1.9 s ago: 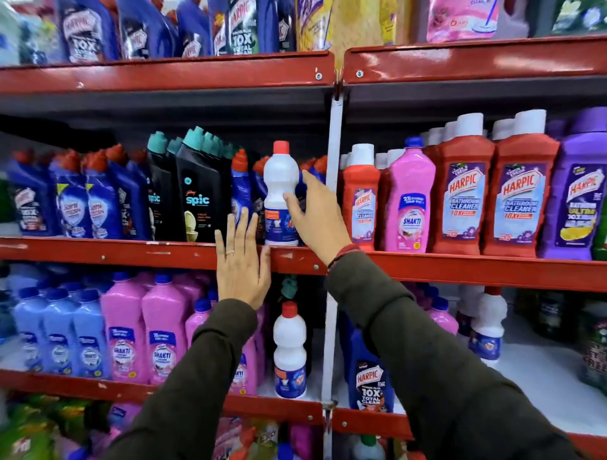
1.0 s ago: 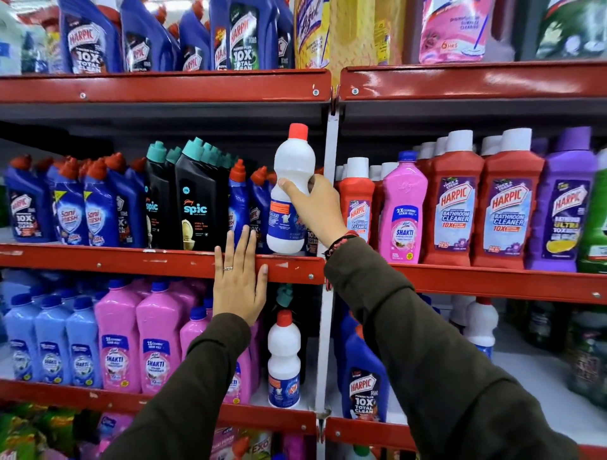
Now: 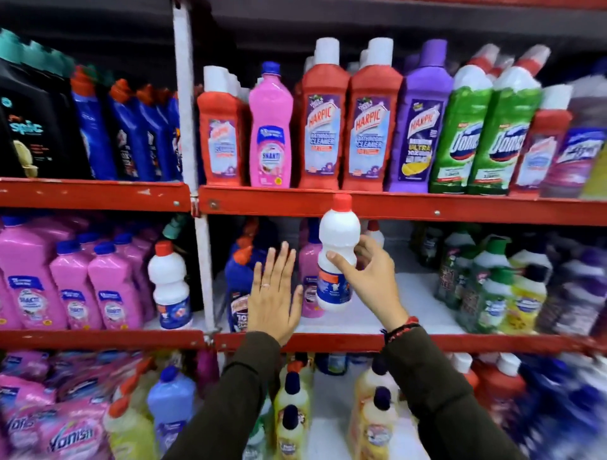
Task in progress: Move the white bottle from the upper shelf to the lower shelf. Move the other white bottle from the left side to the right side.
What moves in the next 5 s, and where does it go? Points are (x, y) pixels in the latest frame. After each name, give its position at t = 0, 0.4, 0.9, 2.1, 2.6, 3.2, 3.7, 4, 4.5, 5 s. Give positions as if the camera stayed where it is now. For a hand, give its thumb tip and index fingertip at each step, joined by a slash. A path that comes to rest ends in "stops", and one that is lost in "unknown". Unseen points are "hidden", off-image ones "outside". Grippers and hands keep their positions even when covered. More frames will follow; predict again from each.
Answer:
white bottle with red cap: (338, 251) (378, 273) (375, 269) (373, 264) stops
white bottle with red cap: (170, 285) (170, 285) (170, 285) (170, 285) (163, 284) (206, 298) (357, 290) (387, 285) stops
left hand: (298, 286)/(290, 251) (316, 320)/(305, 294) (313, 318)/(301, 290) (168, 331)/(153, 304) (166, 336)/(154, 312) (172, 338)/(157, 315) (297, 351)/(287, 316) (306, 342)/(288, 316) (308, 341)/(289, 312) (306, 328)/(289, 294)
right hand: (332, 256)/(344, 242) (371, 278)/(386, 265) (371, 275)/(387, 263) (178, 302)/(193, 277) (153, 290)/(176, 278) (203, 299)/(227, 281) (347, 290)/(364, 280) (373, 289)/(391, 279) (376, 290)/(398, 281) (368, 274)/(393, 252)

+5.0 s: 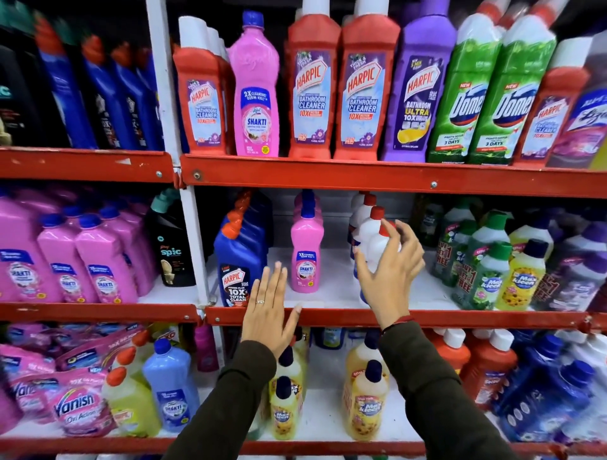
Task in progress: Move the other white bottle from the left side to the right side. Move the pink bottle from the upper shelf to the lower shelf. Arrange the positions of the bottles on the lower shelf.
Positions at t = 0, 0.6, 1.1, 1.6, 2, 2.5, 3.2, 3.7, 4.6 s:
white bottle with red cap: (376, 260) (337, 228) stops
pink Shakti bottle with blue cap: (254, 87) (254, 87) (257, 80) (287, 137) (309, 235) (307, 264) stops
left hand: (297, 302)/(280, 268) (229, 165)/(204, 128) (228, 164)/(202, 125) (249, 210)/(226, 171) (285, 298)/(274, 264) (287, 314)/(279, 286) (286, 300)/(272, 267) (223, 282)/(219, 274) (294, 277)/(294, 277)
right hand: (360, 248)/(386, 226) (262, 115)/(284, 87) (250, 91)/(271, 81) (287, 149)/(297, 137) (310, 251)/(320, 231) (308, 279)/(317, 262) (326, 275)/(337, 261) (258, 288)/(252, 280) (323, 287)/(318, 278)

